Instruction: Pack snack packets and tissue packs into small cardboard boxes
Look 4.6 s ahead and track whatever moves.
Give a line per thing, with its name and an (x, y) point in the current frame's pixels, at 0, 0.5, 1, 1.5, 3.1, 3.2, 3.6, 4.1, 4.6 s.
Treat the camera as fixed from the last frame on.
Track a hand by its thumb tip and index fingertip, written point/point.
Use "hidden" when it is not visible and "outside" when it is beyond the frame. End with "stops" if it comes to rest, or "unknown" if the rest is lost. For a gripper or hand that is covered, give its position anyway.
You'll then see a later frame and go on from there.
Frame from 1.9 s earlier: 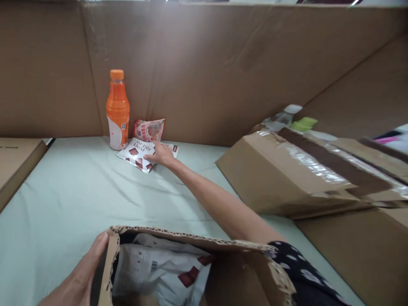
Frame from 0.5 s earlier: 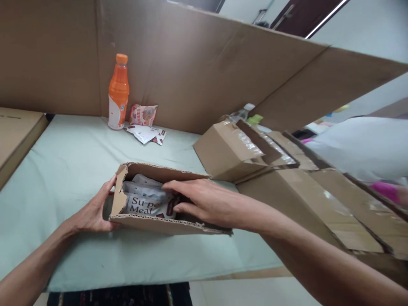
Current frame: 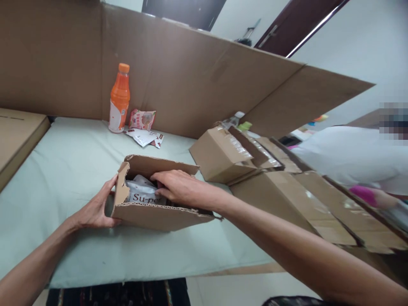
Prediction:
small cardboard box with torn flaps: (163, 197) (163, 199) (161, 197) (165, 200) (160, 196) (159, 196) (157, 196) (149, 189) (159, 192)
white Super Meal pouch: (145, 196) (141, 211) (136, 203) (152, 203) (152, 203) (152, 203) (152, 203) (152, 203) hidden
small pink snack packet: (142, 120) (142, 120) (142, 120) (142, 120) (156, 189) (152, 192) (160, 185) stops
right hand: (157, 192)/(153, 189) (155, 218)/(147, 218) (154, 208)/(142, 209) (171, 149)/(162, 153) (174, 185)/(172, 188) (176, 187)/(170, 183) (215, 217)/(210, 196) (186, 217)/(196, 187) (191, 209)/(195, 186)

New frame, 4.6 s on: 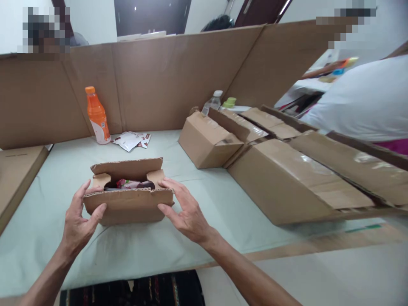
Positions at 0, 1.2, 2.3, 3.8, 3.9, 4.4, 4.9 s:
small cardboard box with torn flaps: (129, 194) (172, 191) (249, 169) (259, 175) (259, 175) (259, 175) (247, 176)
left hand: (102, 203)/(90, 180) (127, 197)/(134, 179) (218, 213)/(219, 184) (144, 249)/(152, 228) (146, 256)/(154, 234) (175, 283)/(179, 260) (155, 260)/(162, 237)
right hand: (160, 204)/(158, 182) (189, 221)/(186, 185) (256, 191)/(301, 171) (179, 230)/(176, 210) (182, 235)/(178, 214) (278, 221)/(283, 201) (247, 191)/(239, 189)

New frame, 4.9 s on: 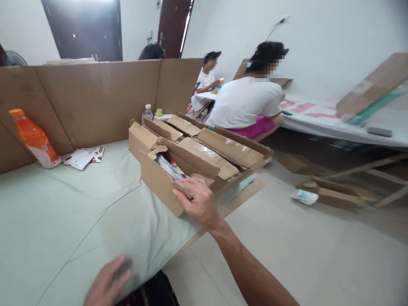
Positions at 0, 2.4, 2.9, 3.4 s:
small cardboard box with torn flaps: (173, 177) (76, 254) (27, 237) (2, 238)
white Super Meal pouch: (169, 167) (134, 144) (94, 173) (69, 181)
bunch of white Super Meal pouches: hidden (136, 123) (91, 166) (83, 172)
left hand: (119, 291)/(121, 260) (66, 279)/(45, 226) (52, 271)/(30, 231) (57, 271)/(36, 229)
right hand: (174, 189)/(171, 189) (144, 144)/(149, 148) (99, 165)/(103, 168) (62, 205)/(62, 206)

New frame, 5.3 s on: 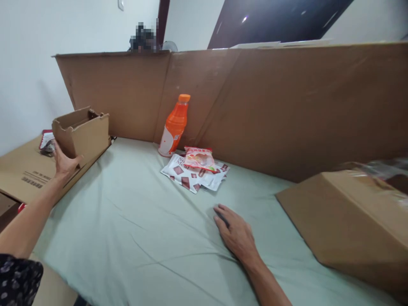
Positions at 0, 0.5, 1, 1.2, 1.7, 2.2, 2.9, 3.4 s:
small cardboard box with torn flaps: (83, 138) (90, 127) (200, 132) stops
small taped cardboard box: (351, 225) (351, 225) (351, 225) (351, 225) (344, 207) (225, 266) (238, 277) (232, 270)
red snack packet: hidden hidden hidden hidden hidden (285, 303) (226, 266) (384, 273)
left hand: (86, 153)/(57, 136) (89, 144)/(76, 134) (170, 232)/(173, 214) (218, 294)/(232, 266) (216, 281)/(225, 245) unknown
right hand: (217, 216)/(212, 210) (217, 216)/(212, 211) (215, 204)/(210, 197) (288, 199)/(295, 185) (373, 203)/(364, 198) unknown

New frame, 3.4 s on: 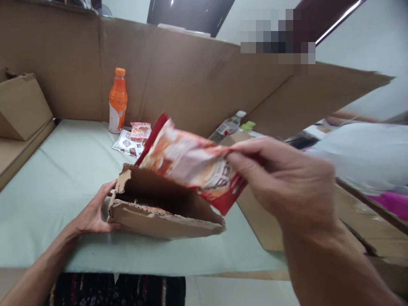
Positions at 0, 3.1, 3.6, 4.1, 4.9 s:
small taped cardboard box: (164, 206) (122, 201) (75, 173) (16, 139) (16, 139)
red snack packet: (191, 163) (125, 129) stops
cardboard box with clear tape: (268, 217) (268, 217) (268, 217) (268, 217) (282, 207)
left hand: (120, 224)/(118, 179) (92, 234)/(81, 184) unknown

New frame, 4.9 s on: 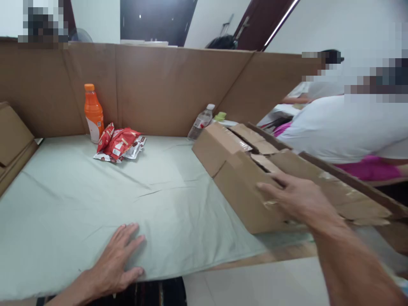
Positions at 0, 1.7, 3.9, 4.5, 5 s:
cardboard box with clear tape: (258, 191) (126, 206) (126, 209) (126, 202) (125, 205)
white pouches with brown diamonds: hidden (173, 129) (125, 164) stops
orange and white packet: hidden (129, 218) (162, 155) (149, 158) (149, 158)
left hand: (136, 270)/(144, 238) (101, 233)/(93, 186) (96, 235)/(91, 189) (98, 233)/(92, 187) (100, 226)/(100, 203)
right hand: (252, 181)/(254, 183) (165, 179)/(163, 178) (165, 151)/(168, 156) (173, 197)/(167, 194) (161, 200)/(158, 182)

